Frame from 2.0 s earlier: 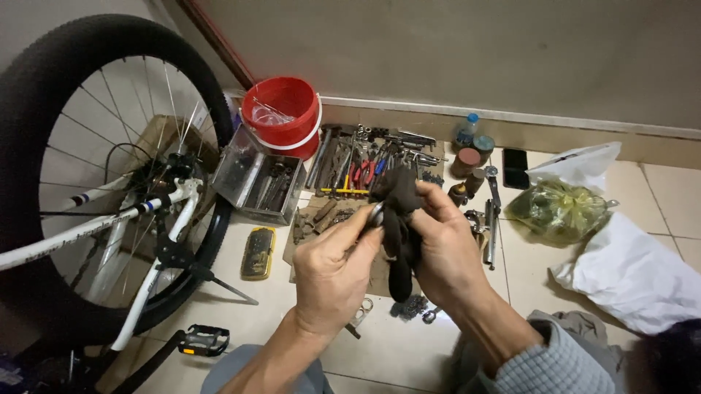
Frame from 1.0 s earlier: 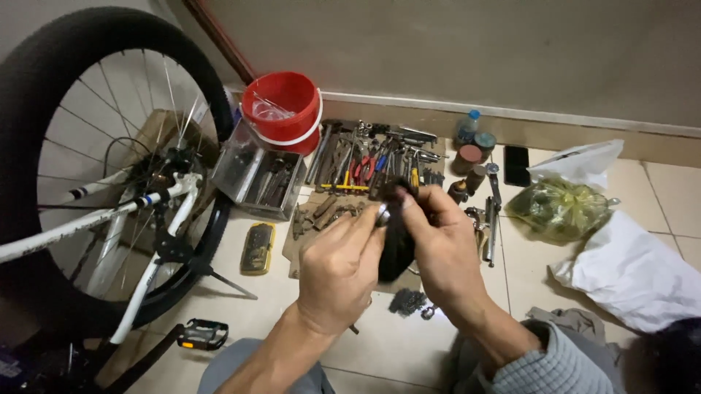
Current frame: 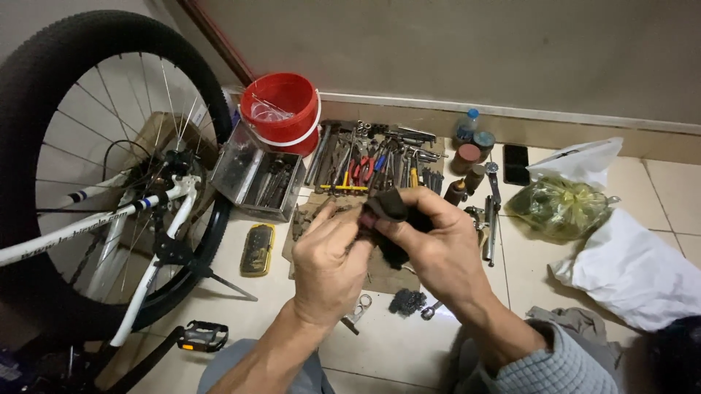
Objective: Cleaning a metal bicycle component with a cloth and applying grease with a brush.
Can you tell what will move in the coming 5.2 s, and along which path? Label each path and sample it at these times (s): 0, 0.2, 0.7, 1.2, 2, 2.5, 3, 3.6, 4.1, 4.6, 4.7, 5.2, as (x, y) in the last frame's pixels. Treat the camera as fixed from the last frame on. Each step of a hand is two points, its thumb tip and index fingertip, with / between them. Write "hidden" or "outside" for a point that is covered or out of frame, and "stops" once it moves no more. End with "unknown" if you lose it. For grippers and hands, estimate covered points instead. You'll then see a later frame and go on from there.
black cloth: (394, 222) (397, 232) (395, 228) (405, 230) (393, 233) (402, 239) (389, 215) (401, 227) (404, 235) (406, 208) (411, 202) (376, 201)
left hand: (367, 228)/(369, 229) (374, 222)/(379, 210) (367, 235)/(377, 230) (375, 231)/(386, 211) (379, 225)/(380, 217) (377, 222)/(374, 208) (364, 223)/(373, 216) (367, 219)/(371, 206) (374, 222)/(379, 209) (384, 216)/(378, 197) (381, 211)/(376, 194) (374, 216)/(371, 201)
right hand: (374, 224)/(377, 207) (394, 213)/(397, 199) (384, 227)/(386, 220) (389, 239)/(382, 221) (376, 211)/(371, 201) (406, 203)/(393, 196) (390, 222)/(384, 218) (392, 218)/(384, 202) (393, 206)/(387, 208) (415, 200)/(416, 175) (412, 211)/(416, 180) (408, 189)/(378, 184)

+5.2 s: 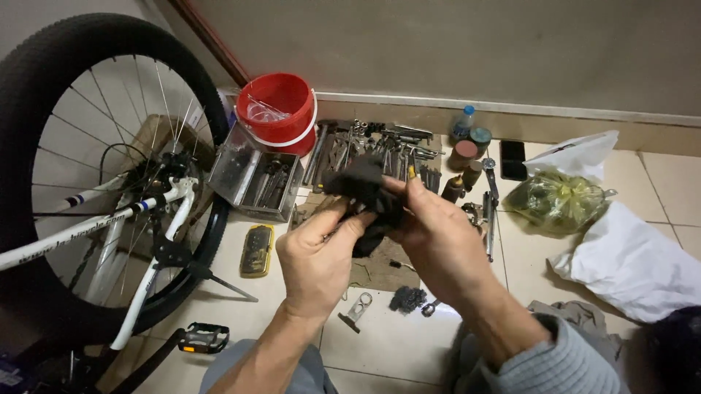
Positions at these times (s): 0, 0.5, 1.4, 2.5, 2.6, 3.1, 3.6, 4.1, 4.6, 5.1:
silver metal bearing cup ring: hidden hidden (383, 218) (393, 235) (387, 228) (370, 208) (391, 232) (394, 235) (397, 237) (397, 222)
black cloth: (370, 199) (381, 216) (397, 210) (400, 230) (403, 233) (419, 230) (417, 244) (409, 236) (417, 242) (439, 235)
left hand: (369, 214)/(365, 199) (370, 233)/(372, 222) (383, 231)/(380, 211) (394, 232)/(396, 217) (389, 225)/(390, 208) (370, 208)/(376, 205) (385, 222)/(398, 221) (386, 221)/(406, 232) (387, 222)/(407, 240) (385, 221)/(399, 213)
right hand: (402, 186)/(373, 182) (387, 232)/(385, 202) (402, 219)/(407, 203) (396, 210)/(404, 213) (401, 214)/(412, 219) (414, 231)/(420, 206) (414, 203)/(416, 198) (404, 219)/(409, 206) (400, 215)/(409, 203) (441, 193)/(441, 192)

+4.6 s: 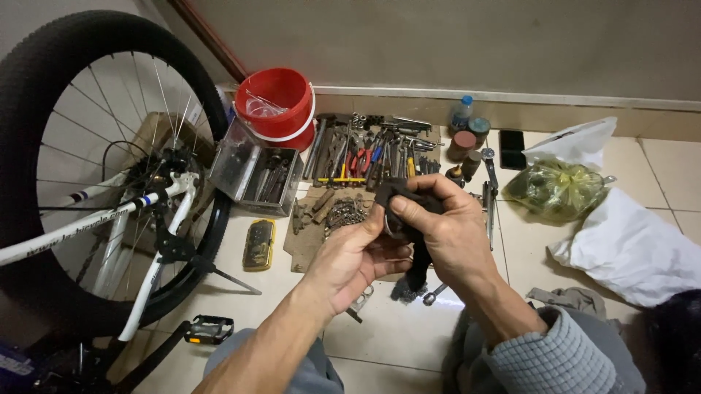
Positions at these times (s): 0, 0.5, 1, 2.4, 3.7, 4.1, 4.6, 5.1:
silver metal bearing cup ring: (391, 222) (391, 207) (393, 216) (387, 202) (370, 217) (378, 230) (378, 234) (382, 228)
black cloth: (410, 224) (430, 217) (426, 241) (474, 217) (437, 273) (433, 299) stops
left hand: (381, 207)/(401, 225) (378, 206)/(392, 198) (395, 226)/(397, 198) (378, 217)/(380, 185) (365, 224)/(372, 209) (374, 229)/(377, 224) (376, 237)/(378, 231) (380, 231)/(382, 223)
right hand: (393, 200)/(401, 187) (432, 176)/(433, 176) (396, 212)/(404, 190) (463, 191)/(463, 182) (433, 260)/(433, 259) (427, 260)/(437, 261) (428, 254)/(425, 249) (428, 260)/(425, 255)

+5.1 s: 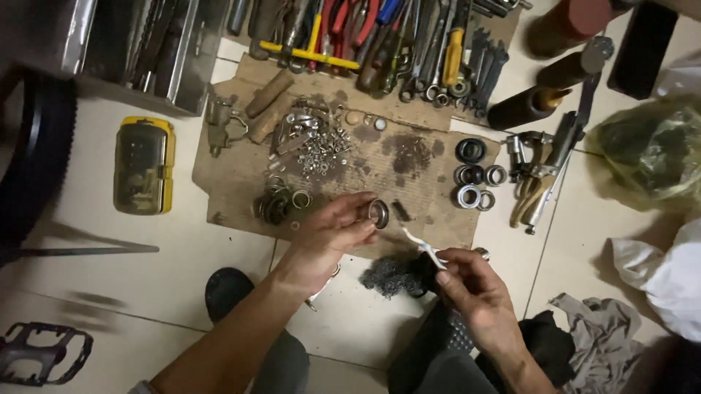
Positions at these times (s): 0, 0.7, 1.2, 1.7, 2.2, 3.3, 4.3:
silver metal bearing cup ring: (377, 213) (382, 220) (384, 221) (383, 224) (385, 228) (390, 217) (386, 233)
left hand: (372, 225)/(376, 197) (376, 225)/(384, 206) (381, 229)/(390, 217) (372, 226)/(385, 205) (371, 223)/(384, 207) (392, 246)/(400, 206) (386, 221)/(392, 232)
right hand: (442, 275)/(439, 260) (438, 274)/(428, 254) (450, 270)/(440, 246) (434, 278)/(427, 257) (433, 284)/(430, 260) (437, 285)/(432, 263) (435, 274)/(432, 253)

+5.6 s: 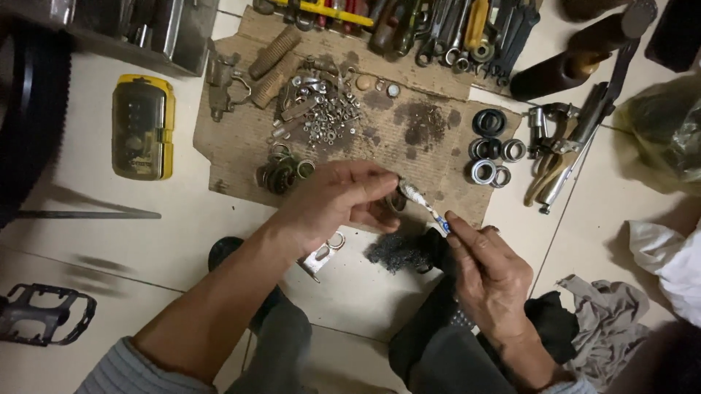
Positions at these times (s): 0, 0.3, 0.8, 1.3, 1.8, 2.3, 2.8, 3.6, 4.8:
silver metal bearing cup ring: (396, 196) (402, 207) (391, 192) (391, 212) (389, 212) (391, 197) (398, 198) (409, 198) (397, 210)
white and blue toothbrush: (432, 211) (436, 211) (446, 218) (427, 214) (426, 217) (427, 230) (428, 225) (440, 222) (431, 226)
left hand: (394, 188)/(402, 191) (400, 203)/(409, 200) (379, 192)/(395, 174) (387, 192)/(389, 209) (392, 186)/(393, 212) (386, 184)/(401, 175) (399, 210)/(410, 186) (403, 211)/(415, 184) (389, 190)/(403, 214)
right hand: (452, 241)/(453, 218) (468, 234)/(465, 211) (452, 250)/(454, 226) (454, 229)/(453, 209) (451, 233)/(449, 213) (441, 254)/(440, 235) (442, 248)/(441, 228) (443, 248)/(437, 230) (450, 245)/(449, 227)

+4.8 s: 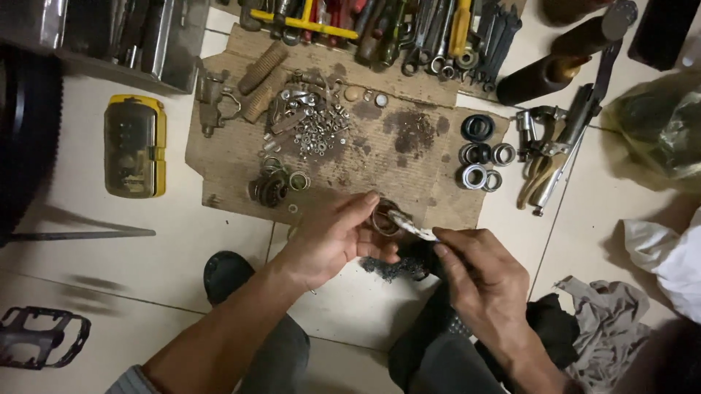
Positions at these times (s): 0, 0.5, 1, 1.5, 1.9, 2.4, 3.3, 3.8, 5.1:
silver metal bearing cup ring: (384, 218) (385, 206) (381, 201) (390, 205) (373, 195) (376, 195) (360, 204) (354, 208) (403, 237)
black cloth: (423, 256) (423, 256) (423, 256) (423, 256) (423, 256) (423, 256) (423, 256) (423, 256) (424, 232)
white and blue toothbrush: (421, 232) (431, 232) (429, 223) (412, 228) (456, 221) (435, 231) (444, 212) (429, 220) hidden
left hand: (376, 199)/(391, 222) (373, 208)/(387, 188) (363, 197)/(385, 182) (373, 207)/(391, 184) (354, 206)/(374, 174) (357, 205)/(378, 176) (347, 204)/(349, 183) (348, 199)/(351, 198) (401, 252)/(409, 231)
right hand: (440, 250)/(438, 232) (448, 254)/(442, 241) (444, 245)/(442, 233) (422, 250)/(417, 238) (460, 245)/(456, 234) (450, 253)/(447, 245) (456, 225)/(457, 219) (433, 270)/(446, 246) (415, 250)/(416, 225)

